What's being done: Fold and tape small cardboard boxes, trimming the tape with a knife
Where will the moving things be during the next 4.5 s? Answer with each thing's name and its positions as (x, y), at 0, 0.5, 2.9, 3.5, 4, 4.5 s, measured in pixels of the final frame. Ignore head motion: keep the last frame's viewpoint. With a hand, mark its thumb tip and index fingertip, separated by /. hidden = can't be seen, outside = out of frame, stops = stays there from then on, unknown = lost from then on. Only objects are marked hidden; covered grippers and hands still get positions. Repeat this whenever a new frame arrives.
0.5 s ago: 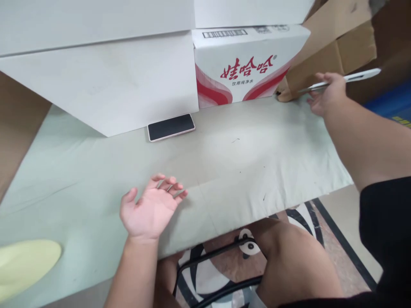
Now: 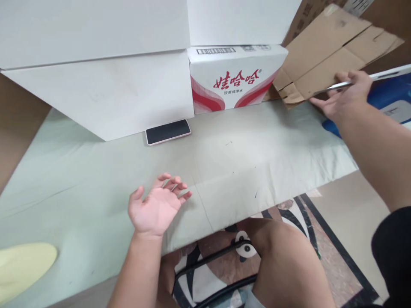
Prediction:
small brown cardboard box: (334, 53) (290, 76) (287, 91) stops
small brown cardboard box with clear tape: hidden hidden (22, 185) (160, 214) (159, 224) (152, 234)
white utility knife: (366, 80) (322, 80) (66, 185) (287, 260) (273, 254) (256, 277)
left hand: (142, 185)/(167, 178) (146, 183)/(170, 177) (13, 292)/(31, 294) (98, 222)/(121, 177) (86, 232)/(88, 222) (119, 227)/(112, 192)
right hand: (347, 77)/(321, 81) (301, 84)/(294, 92) (11, 181)/(11, 142) (249, 276)/(217, 222) (234, 267)/(215, 212) (234, 293)/(210, 268)

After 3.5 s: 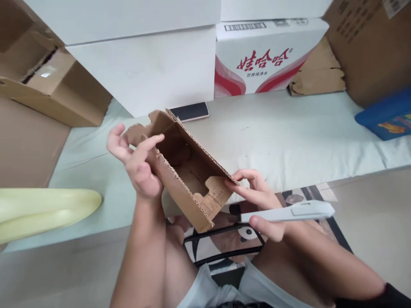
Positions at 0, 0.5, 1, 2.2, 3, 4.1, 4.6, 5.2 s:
small brown cardboard box with clear tape: (183, 169) (181, 178) (175, 185) (217, 171) (207, 163) (210, 149) stops
white utility knife: (286, 213) (273, 210) (257, 223) (291, 202) (272, 185) (281, 185) (292, 185) (290, 186)
left hand: (138, 167)/(152, 140) (130, 174)/(128, 170) (150, 178)/(145, 150) unknown
right hand: (250, 225)/(229, 181) (238, 219)/(228, 173) (236, 234)/(219, 216) (288, 213)/(243, 188) (261, 179)/(242, 171) (238, 176)/(245, 184) (233, 166)/(246, 178) (238, 168)/(250, 182)

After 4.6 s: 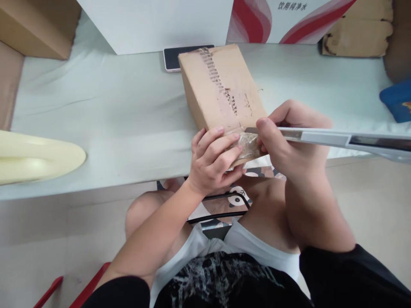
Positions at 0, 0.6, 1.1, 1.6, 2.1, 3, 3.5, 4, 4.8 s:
white utility knife: (334, 139) (330, 141) (333, 149) (333, 167) (325, 168) (317, 176) (316, 186) (317, 184) (321, 164)
left hand: (245, 164)/(242, 150) (241, 162)/(243, 151) (243, 168)/(249, 143) (241, 167)/(252, 144) (242, 168)/(250, 145) (240, 168)/(246, 150) (241, 167)/(246, 150) (241, 167)/(245, 150) (241, 170)/(248, 148)
right hand: (254, 117)/(265, 136) (258, 122)/(270, 140) (262, 123)/(269, 144) (263, 129)/(259, 147) (255, 132)/(258, 149) (246, 134)/(257, 149) (244, 135)/(254, 150) (246, 137)/(257, 151) (248, 137)/(259, 154)

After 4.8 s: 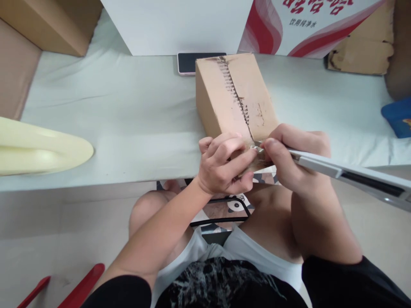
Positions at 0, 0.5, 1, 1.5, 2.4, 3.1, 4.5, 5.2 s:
small brown cardboard box with clear tape: (234, 101) (233, 102) (232, 102) (237, 107) (228, 101) (215, 161) (223, 161) (221, 165)
white utility knife: (337, 172) (349, 156) (348, 156) (374, 150) (352, 148) (341, 141) (303, 145) (296, 138)
left hand: (253, 174)/(260, 152) (252, 171)/(258, 151) (253, 173)/(260, 153) (248, 168)/(253, 146) (216, 163)/(184, 116) (174, 115)/(191, 127) (194, 145)/(192, 157) (152, 108)/(191, 114)
right hand: (262, 141)/(272, 159) (274, 142)/(280, 163) (270, 147)/(281, 169) (324, 141)/(314, 163) (313, 124)/(293, 141) (327, 106)/(311, 106) (291, 123)/(287, 121) (286, 117)/(284, 118)

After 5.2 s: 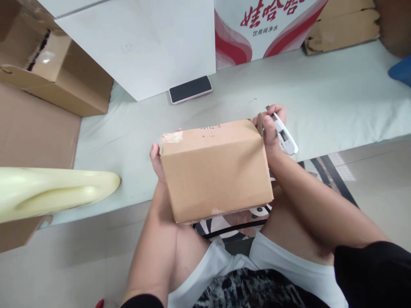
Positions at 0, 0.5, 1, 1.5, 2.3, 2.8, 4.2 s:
small brown cardboard box with clear tape: (216, 171) (222, 169) (196, 139) (203, 137) (202, 141) (199, 127) (200, 134)
white utility knife: (281, 131) (284, 128) (277, 138) (253, 141) (280, 132) (229, 174) (234, 183)
left hand: (152, 139)/(183, 135) (164, 142)/(183, 139) (137, 141)/(153, 147) (146, 139)/(157, 149) (141, 140)/(156, 145) (141, 143)/(161, 140) (140, 143)/(162, 139)
right hand: (263, 116)/(266, 116) (266, 111)/(270, 114) (255, 123)/(263, 117) (238, 136)/(257, 119) (261, 116)/(279, 113) (219, 165)/(224, 158) (220, 171)/(226, 160)

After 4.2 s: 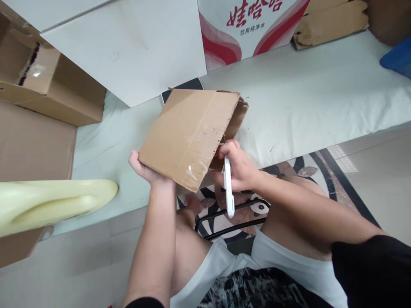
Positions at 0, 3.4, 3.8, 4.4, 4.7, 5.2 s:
small brown cardboard box with clear tape: (191, 137) hidden outside outside stops
white utility knife: (228, 184) hidden outside (340, 78) (301, 127) (243, 132)
left hand: (133, 150)/(155, 144) (152, 141)/(166, 137) (159, 136)/(170, 133) (148, 140)/(160, 138) (147, 141)/(159, 138) (127, 150)/(142, 146)

